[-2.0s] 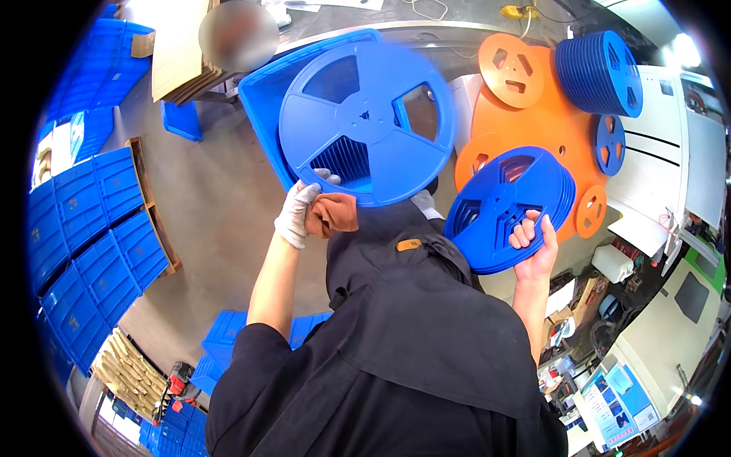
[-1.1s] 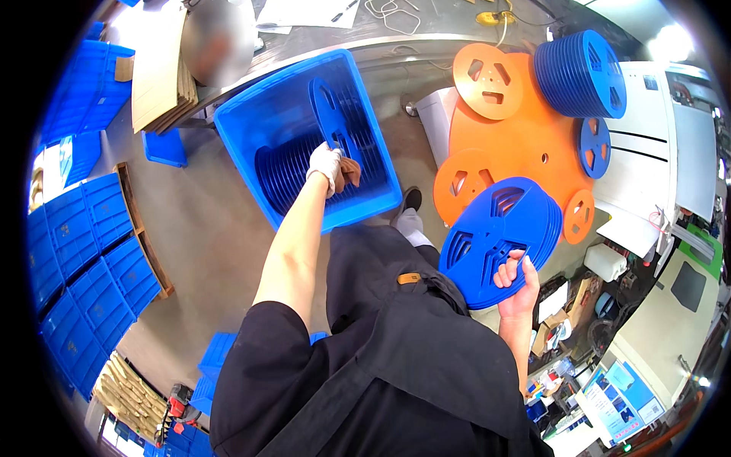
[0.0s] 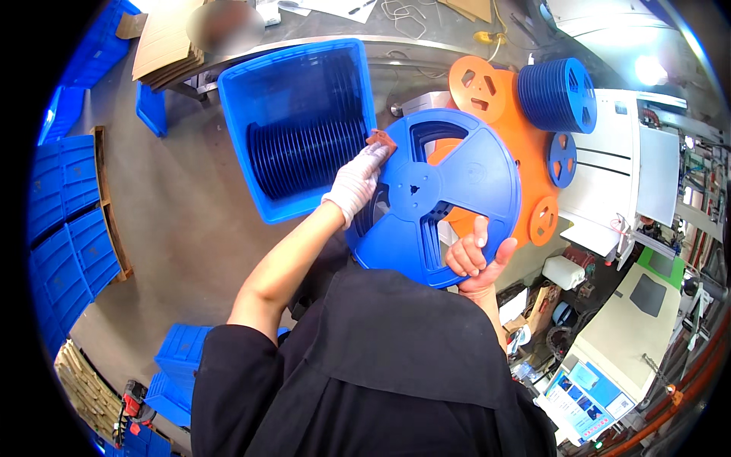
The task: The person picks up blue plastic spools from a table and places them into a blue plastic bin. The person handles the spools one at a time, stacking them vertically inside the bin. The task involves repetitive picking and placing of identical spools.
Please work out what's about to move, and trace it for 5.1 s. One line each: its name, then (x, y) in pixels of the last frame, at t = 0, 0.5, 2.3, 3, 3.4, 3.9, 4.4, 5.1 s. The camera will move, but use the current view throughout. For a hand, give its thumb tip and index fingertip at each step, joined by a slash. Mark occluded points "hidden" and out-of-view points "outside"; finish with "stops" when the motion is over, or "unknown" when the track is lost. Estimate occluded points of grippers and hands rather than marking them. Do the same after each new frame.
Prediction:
brown cloth: (383, 142) hidden (329, 146) (326, 147) (400, 131) (422, 149) (372, 184) (310, 231)
stack of blue spools: (431, 197) (444, 182) (483, 214) (491, 185) (423, 178) (419, 191) (441, 172) hidden
blue plastic spool: (420, 191) (442, 173) (318, 98) hidden hidden hidden hidden hidden
blue plastic spool: hidden hidden hidden (487, 180) (420, 175) (417, 189) (437, 161) (353, 132)
left hand: (398, 177)/(412, 159) (335, 200)/(359, 181) (320, 124)/(320, 122) (318, 126)/(329, 126) (409, 167)/(421, 147) (419, 188)/(433, 171) (334, 199)/(360, 180) (300, 198)/(309, 187)
right hand: (520, 239)/(484, 242) (538, 215)/(511, 213) (516, 223)/(497, 220) (552, 236)/(530, 217) (522, 216)/(494, 221) (515, 228)/(481, 233) (551, 202)/(523, 198) (497, 201)/(497, 198)

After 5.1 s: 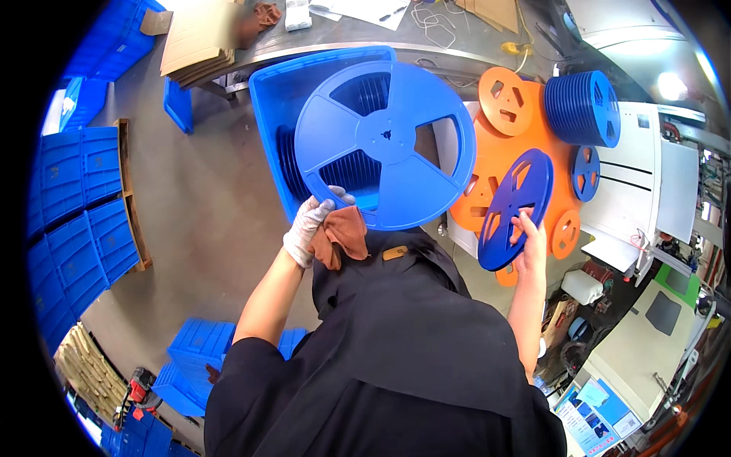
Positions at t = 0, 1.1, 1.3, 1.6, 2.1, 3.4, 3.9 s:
brown cloth: (340, 235) (353, 153) (359, 158) (360, 153) (471, 178) (345, 237) (314, 211)
blue plastic spool: (386, 139) (349, 103) (354, 110) hidden hidden hidden hidden
blue plastic spool: (515, 210) (508, 225) (509, 221) (515, 188) (434, 178) (413, 142) (338, 126)
left hand: (332, 202)/(340, 191) (347, 128)/(349, 126) (354, 135)/(352, 131) (365, 144)/(371, 138) (461, 216)/(479, 194) (347, 192)/(359, 188) (309, 174)/(314, 171)
right hand: (523, 213)/(523, 209) (529, 242)/(524, 238) (532, 243)/(525, 238) (556, 242)/(544, 232) (518, 223)/(497, 226) (552, 193)/(536, 179) (510, 212)/(499, 205)

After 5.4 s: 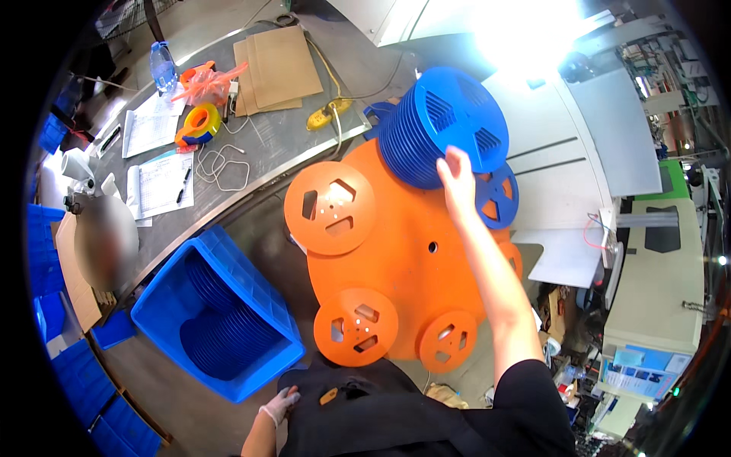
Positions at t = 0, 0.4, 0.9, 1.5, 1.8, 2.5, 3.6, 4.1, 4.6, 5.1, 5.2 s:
brown cloth: hidden hidden (303, 400) (227, 378) (221, 434) (192, 408) hidden outside (224, 447) (221, 383) (221, 371)
stack of blue spools: (451, 123) (445, 118) (462, 123) (345, 308) (255, 387) (260, 404) (273, 396) (300, 386) (323, 384) (348, 384) (351, 386)
blue plastic spool: (463, 117) (453, 110) (469, 116) (304, 346) (224, 428) (225, 437) (229, 438) (176, 426) (184, 404) (185, 362) (189, 354)
blue plastic spool: hidden hidden hidden hidden hidden hidden hidden hidden (288, 412) (313, 410) (316, 410)
left hand: (298, 394)/(296, 389) (307, 409)/(302, 402) (304, 400)/(302, 392) (237, 383)/(226, 367) (236, 443)/(223, 439) (198, 414)/(188, 406) (236, 441)/(236, 429) (205, 451)/(204, 439) (204, 437)/(206, 423) (207, 375)/(207, 370) (206, 363)/(207, 359)
right hand: (438, 162)/(447, 151) (393, 117)/(402, 121) (426, 158)/(425, 150) (390, 370)/(378, 350) outside/(298, 456) outside outside (307, 429)/(292, 423) (342, 429)/(330, 425) (369, 432)/(360, 425) (373, 433)/(364, 427)

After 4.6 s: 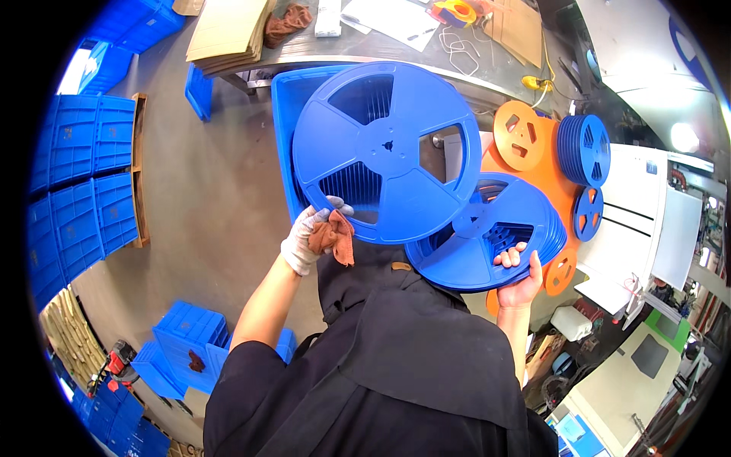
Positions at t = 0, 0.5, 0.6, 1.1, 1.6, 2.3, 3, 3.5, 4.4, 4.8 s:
brown cloth: (333, 236) (344, 186) (350, 177) (367, 171) (366, 177) (411, 175) (370, 218) (342, 248) (349, 171) (358, 174)
stack of blue spools: (484, 232) (496, 244) (497, 247) (501, 255) (496, 245) (482, 228) (496, 240) (493, 251) (498, 259) (499, 259)
blue plastic spool: (387, 150) (340, 140) (346, 137) (363, 131) (358, 135) hidden hidden hidden hidden hidden
blue plastic spool: (477, 226) (490, 239) (491, 241) (495, 248) (489, 239) (482, 221) (453, 193) (420, 184) (349, 127) (359, 139)
left hand: (323, 209)/(337, 198) (339, 169)/(339, 166) (343, 160)/(344, 158) (362, 153)/(363, 151) (364, 161)/(357, 156) (388, 189)/(418, 174) (373, 238)/(389, 229) (347, 223)/(361, 220) (347, 151)/(349, 151) (358, 156)/(357, 153)
right hand: (535, 252)/(522, 247) (536, 271)/(527, 266) (536, 275)/(527, 270) (534, 287)/(526, 279) (528, 279)/(520, 271) (558, 280)/(544, 275) (554, 245)/(529, 232) (531, 260)/(517, 257) (529, 282)/(520, 275) (530, 286)/(521, 278)

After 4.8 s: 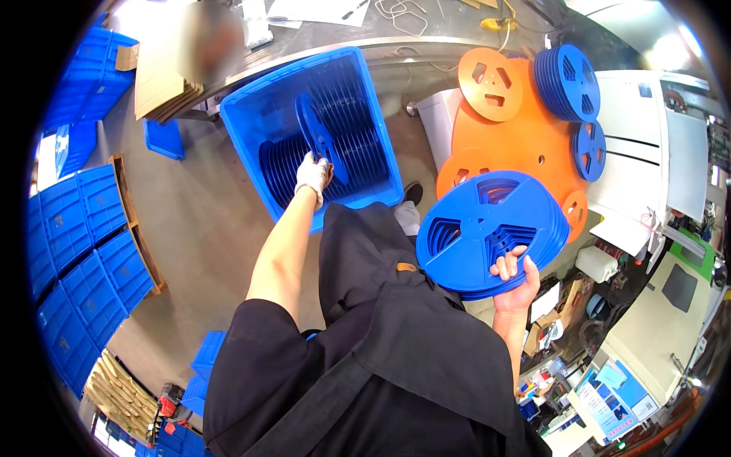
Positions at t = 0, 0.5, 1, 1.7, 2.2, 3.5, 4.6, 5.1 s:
brown cloth: (329, 173) (457, 163) (480, 168) (525, 149) (500, 133) (346, 261) (321, 180) (322, 173)
stack of blue spools: (491, 234) (463, 209) (453, 214) (439, 213) (446, 215) (501, 216) (492, 228) (497, 211)
blue plastic spool: (483, 227) (461, 207) (445, 212) (431, 211) (439, 214) (392, 158) (300, 131) (317, 126)
blue plastic spool: hidden hidden hidden hidden hidden hidden (484, 221) (486, 205)
left hand: (324, 155)/(323, 152) (458, 205)/(470, 189) (476, 211)/(501, 191) (508, 174)/(535, 161) (509, 178)/(531, 165) (350, 233)/(360, 219) (310, 159)/(310, 154) (317, 154)/(318, 148)
right hand: (531, 258)/(519, 251) (532, 277)/(517, 270) (508, 285)/(491, 278) (492, 290)/(475, 279) (490, 296)/(475, 286) (547, 212)/(521, 202) (534, 243)/(525, 238) (544, 265)/(536, 257)

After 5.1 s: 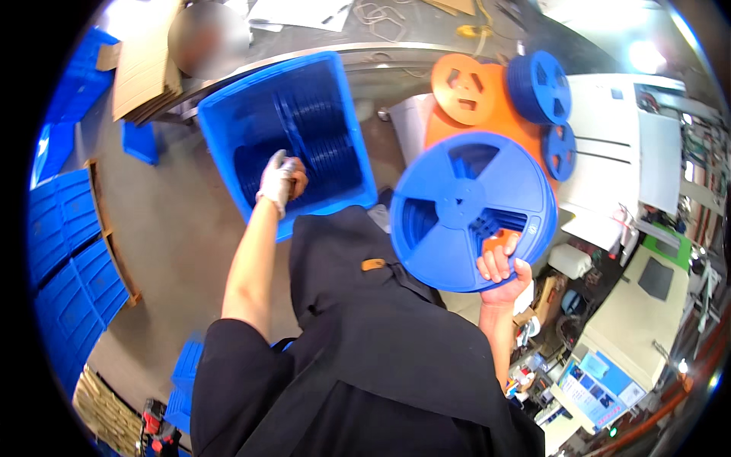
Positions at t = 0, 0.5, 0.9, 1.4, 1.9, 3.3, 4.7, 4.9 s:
brown cloth: (297, 178) (380, 151) (356, 163) (330, 176) hidden (277, 193) (379, 177) (414, 213)
stack of blue spools: (472, 211) (431, 209) (435, 216) (439, 214) (460, 205) (460, 215) (424, 219) (421, 223)
blue plastic spool: (461, 206) (422, 210) (429, 214) (429, 207) (437, 195) (264, 143) hidden hidden
left hand: (292, 160)/(293, 154) (377, 177)/(391, 153) (426, 195)/(445, 171) (325, 186)/(335, 159) (347, 240)/(363, 228) (273, 173)/(270, 167) (386, 197)/(399, 175) (391, 228)/(411, 208)
right hand: (520, 261)/(511, 253) (521, 282)/(503, 278) (509, 283)/(494, 279) (521, 268)/(506, 265) (545, 240)/(512, 221) (513, 220)/(491, 216) (515, 266)/(474, 269) (516, 264)/(476, 266)

